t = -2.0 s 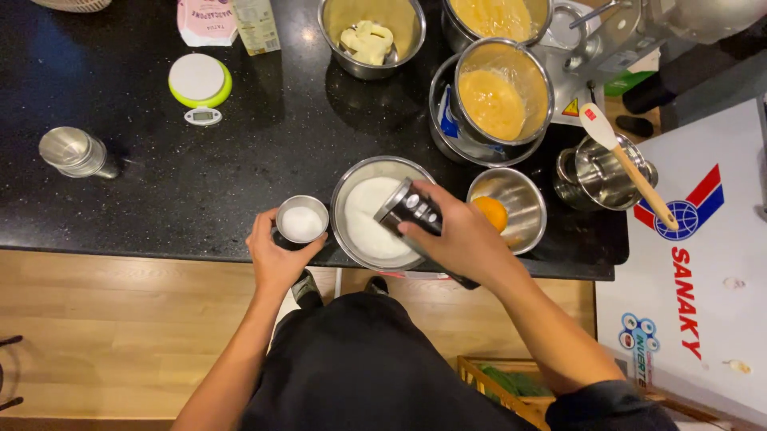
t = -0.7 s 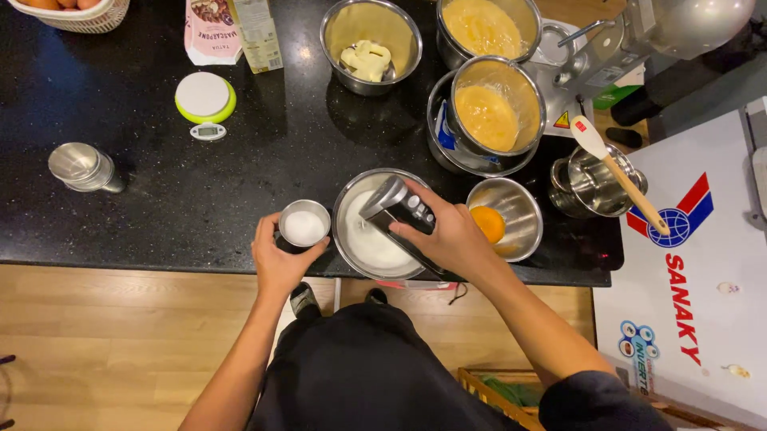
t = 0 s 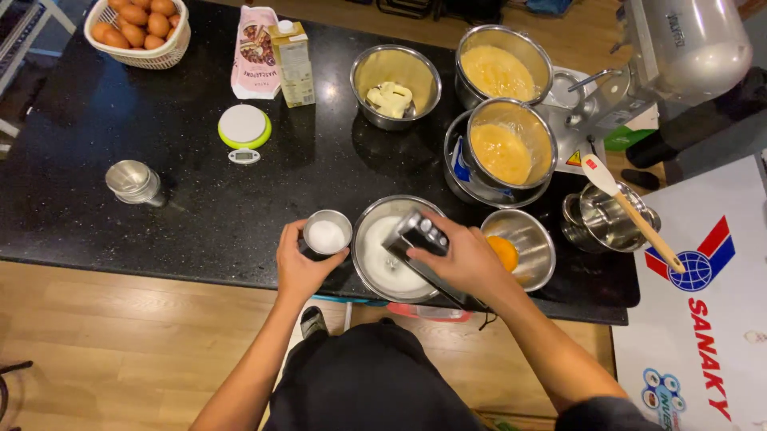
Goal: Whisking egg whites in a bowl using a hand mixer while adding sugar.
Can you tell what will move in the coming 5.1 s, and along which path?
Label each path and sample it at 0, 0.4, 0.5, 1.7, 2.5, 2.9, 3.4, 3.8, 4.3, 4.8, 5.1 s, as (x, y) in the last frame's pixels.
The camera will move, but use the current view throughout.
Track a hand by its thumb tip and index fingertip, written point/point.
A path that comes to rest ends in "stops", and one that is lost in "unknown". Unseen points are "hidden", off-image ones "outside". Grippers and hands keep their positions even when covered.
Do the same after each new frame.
black and silver hand mixer: (428, 254) (426, 243) (423, 238) (451, 221) (419, 232) (418, 235) (413, 222) (409, 235) (411, 227) (425, 231) (412, 235)
small steel sugar cup: (326, 235) (328, 236) (328, 235) (373, 222) (312, 235) (310, 237) (310, 229) (313, 229) stops
left hand: (343, 249)/(312, 225) (345, 251)/(314, 225) (345, 252)/(315, 225) (366, 241)/(371, 209) (333, 250)/(298, 229) (328, 250)/(295, 229) (330, 243)/(297, 220) (331, 244)/(300, 219) stops
right hand: (410, 253)/(423, 209) (409, 251)/(418, 204) (411, 246)/(421, 202) (440, 214)/(455, 181) (407, 241)/(418, 195) (406, 243)/(420, 197) (402, 234)/(418, 190) (396, 246)/(408, 199) (399, 238)/(413, 192) (410, 240)/(425, 193) (397, 242)/(410, 196)

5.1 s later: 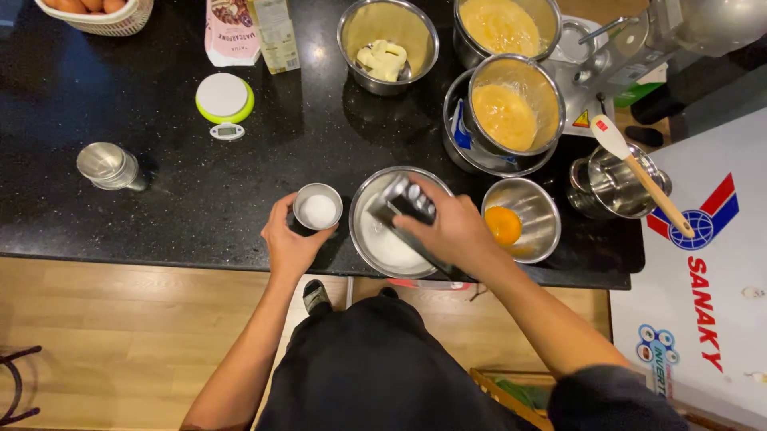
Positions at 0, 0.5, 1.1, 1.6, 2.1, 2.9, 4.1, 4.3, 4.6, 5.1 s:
black and silver hand mixer: (415, 218) (409, 217) (432, 211) (442, 196) (448, 198) (443, 216) (436, 228) (416, 214) (440, 227) (434, 225)
small steel sugar cup: (316, 208) (319, 207) (327, 210) (349, 213) (380, 198) (274, 210) (245, 204) stops
left hand: (332, 224)/(298, 196) (333, 226)/(303, 195) (336, 231)/(313, 193) (342, 233)/(342, 195) (357, 219)/(374, 184) (300, 220)/(257, 205) (338, 217)/(357, 226) (344, 240)/(370, 253) (337, 204)/(354, 222) (339, 215)/(361, 227)
right hand: (400, 226)/(413, 176) (399, 226)/(413, 177) (415, 216)/(434, 170) (428, 194)/(449, 156) (439, 197)/(460, 159) (424, 219)/(444, 171) (417, 224)/(436, 182) (405, 211)/(417, 175) (424, 224)/(440, 183) (418, 223)/(434, 180)

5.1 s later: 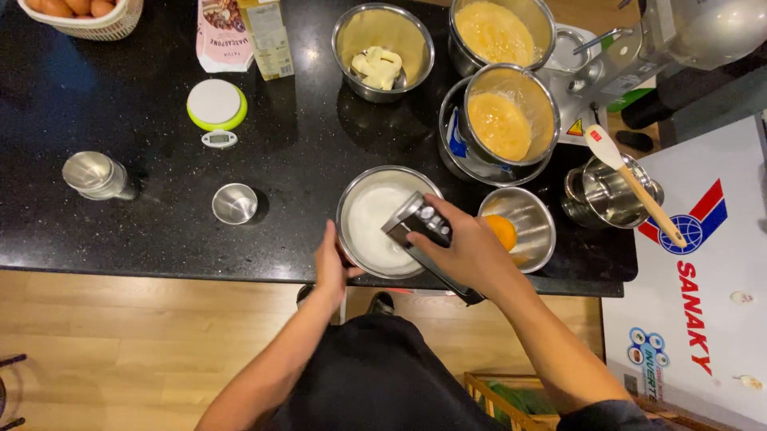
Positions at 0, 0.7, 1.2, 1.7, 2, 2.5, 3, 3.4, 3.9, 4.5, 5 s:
black and silver hand mixer: (427, 237) (423, 223) (424, 218) (423, 233) (394, 244) (414, 250) (370, 221) (397, 235) (368, 238) (370, 244) (390, 218)
white spatula with wooden handle: (634, 183) (634, 183) (634, 183) (634, 183) (634, 183) (634, 183) (630, 185) (624, 188) (521, 125) (529, 118) (529, 118)
steel bowl of egg whites: (391, 223) (399, 228) (397, 233) stops
left hand: (332, 223)/(354, 235) (336, 189)/(349, 210) (337, 202)/(351, 225) (349, 257)/(350, 261) (387, 267)/(402, 268) (416, 247)/(417, 254) (366, 200)/(369, 214) (391, 209)/(394, 226) (364, 215)/(369, 229) (364, 224)/(370, 238) (391, 200)/(395, 213)
right hand: (411, 236)/(426, 192) (408, 231)/(425, 186) (409, 228)/(432, 183) (411, 241)/(435, 202) (391, 258)/(416, 217) (509, 247)/(532, 228) (640, 228)/(668, 224) (634, 230)/(647, 230) (528, 170)/(538, 171) (548, 216)/(560, 209) (502, 267)/(505, 258)

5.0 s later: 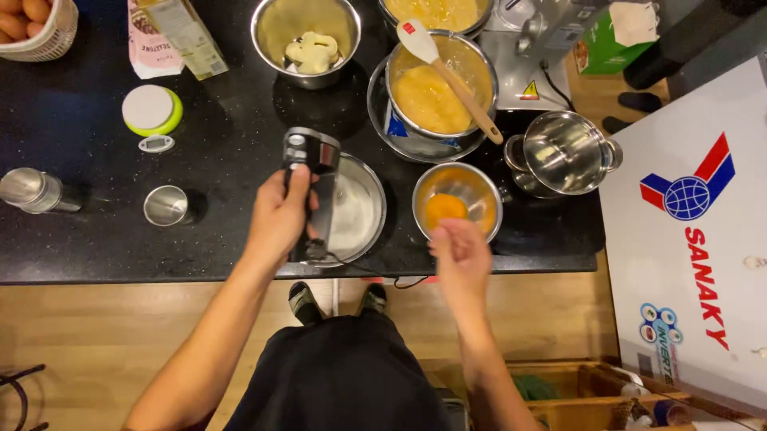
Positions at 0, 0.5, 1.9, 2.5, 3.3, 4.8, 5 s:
black and silver hand mixer: (308, 189) (320, 211) (340, 187) (365, 194) (359, 203) (371, 185) (383, 193)
steel bowl of egg whites: (327, 210) (327, 210) (361, 209) (357, 198) (365, 197) (375, 197) (376, 197)
left hand: (303, 170)/(316, 184) (322, 217)/(338, 230) (298, 227)/(319, 246) (286, 183)/(311, 200) (288, 160)/(306, 184) (304, 157)/(320, 179) (305, 155)/(319, 177)
right hand: (438, 232)/(442, 222) (325, 237)/(339, 181) (327, 196)/(341, 145) (343, 196)/(361, 146) (341, 202)/(357, 152) (358, 196)/(377, 148) (361, 191)/(383, 142)

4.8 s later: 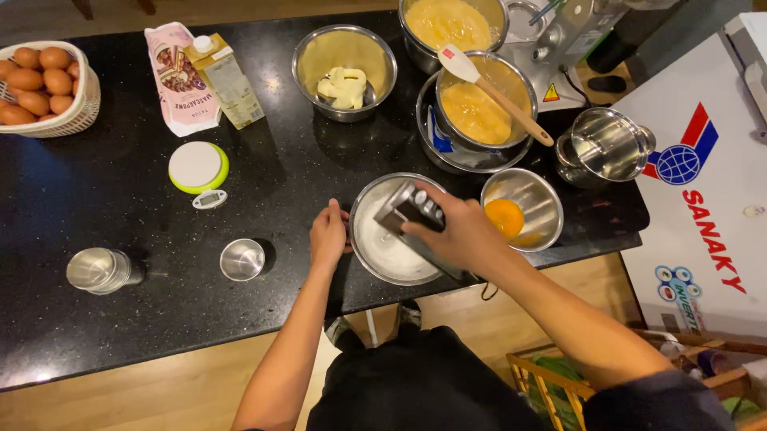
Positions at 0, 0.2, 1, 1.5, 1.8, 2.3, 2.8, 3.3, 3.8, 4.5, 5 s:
black and silver hand mixer: (419, 224) (435, 231) (421, 239) (393, 221) (429, 222) (413, 219) (422, 237) (406, 224) (428, 232) (430, 236) (412, 245)
steel bowl of egg whites: (403, 229) (403, 229) (403, 232) (399, 237) (383, 231) (392, 230) (397, 232) (394, 232) (393, 235) (397, 235) (400, 232)
left hand: (332, 201)/(347, 219) (333, 199)/(347, 218) (355, 182)/(352, 202) (344, 175)/(356, 203) (307, 203)/(328, 232) (329, 255)/(356, 272) (312, 206)/(335, 228) (326, 199)/(341, 220) (323, 202)/(338, 220) (329, 193)/(341, 212) (344, 183)/(351, 205)
right hand: (410, 236)/(418, 188) (415, 233)/(426, 183) (410, 243)/(419, 194) (384, 234)/(391, 184) (413, 228)/(423, 179) (398, 229)/(406, 179) (405, 242)/(413, 190) (397, 239)/(407, 190) (410, 236)/(422, 186) (413, 238)/(422, 190) (400, 252)/(403, 202)

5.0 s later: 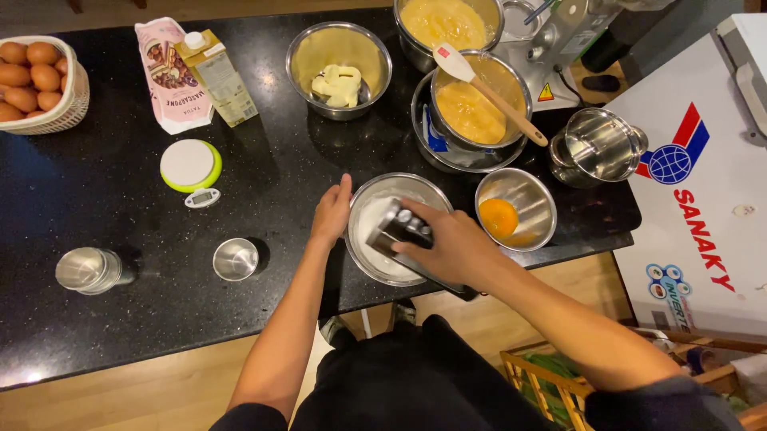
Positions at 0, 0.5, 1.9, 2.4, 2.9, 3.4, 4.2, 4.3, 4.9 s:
black and silver hand mixer: (411, 242) (433, 205) (396, 227) (429, 217) (404, 212) (397, 241) (388, 229) (390, 213) (402, 213)
steel bowl of egg whites: (399, 229) (381, 219) (396, 220) (388, 229) (395, 229) (396, 232) (390, 231) stops
left hand: (342, 179)/(349, 201) (307, 200)/(325, 228) (326, 186)/(343, 206) (317, 227)/(335, 249) (333, 259)/(359, 277) (327, 192)/(343, 213) (333, 255)/(357, 270) (333, 256)/(358, 274) (316, 199)/(333, 217)
right hand: (399, 248)/(403, 198) (412, 207)/(422, 164) (385, 238)/(390, 189) (413, 225)/(424, 176) (390, 223)/(399, 176) (394, 223)/(397, 201) (384, 211)/(386, 191) (382, 205)/(387, 178) (397, 202)/(401, 176)

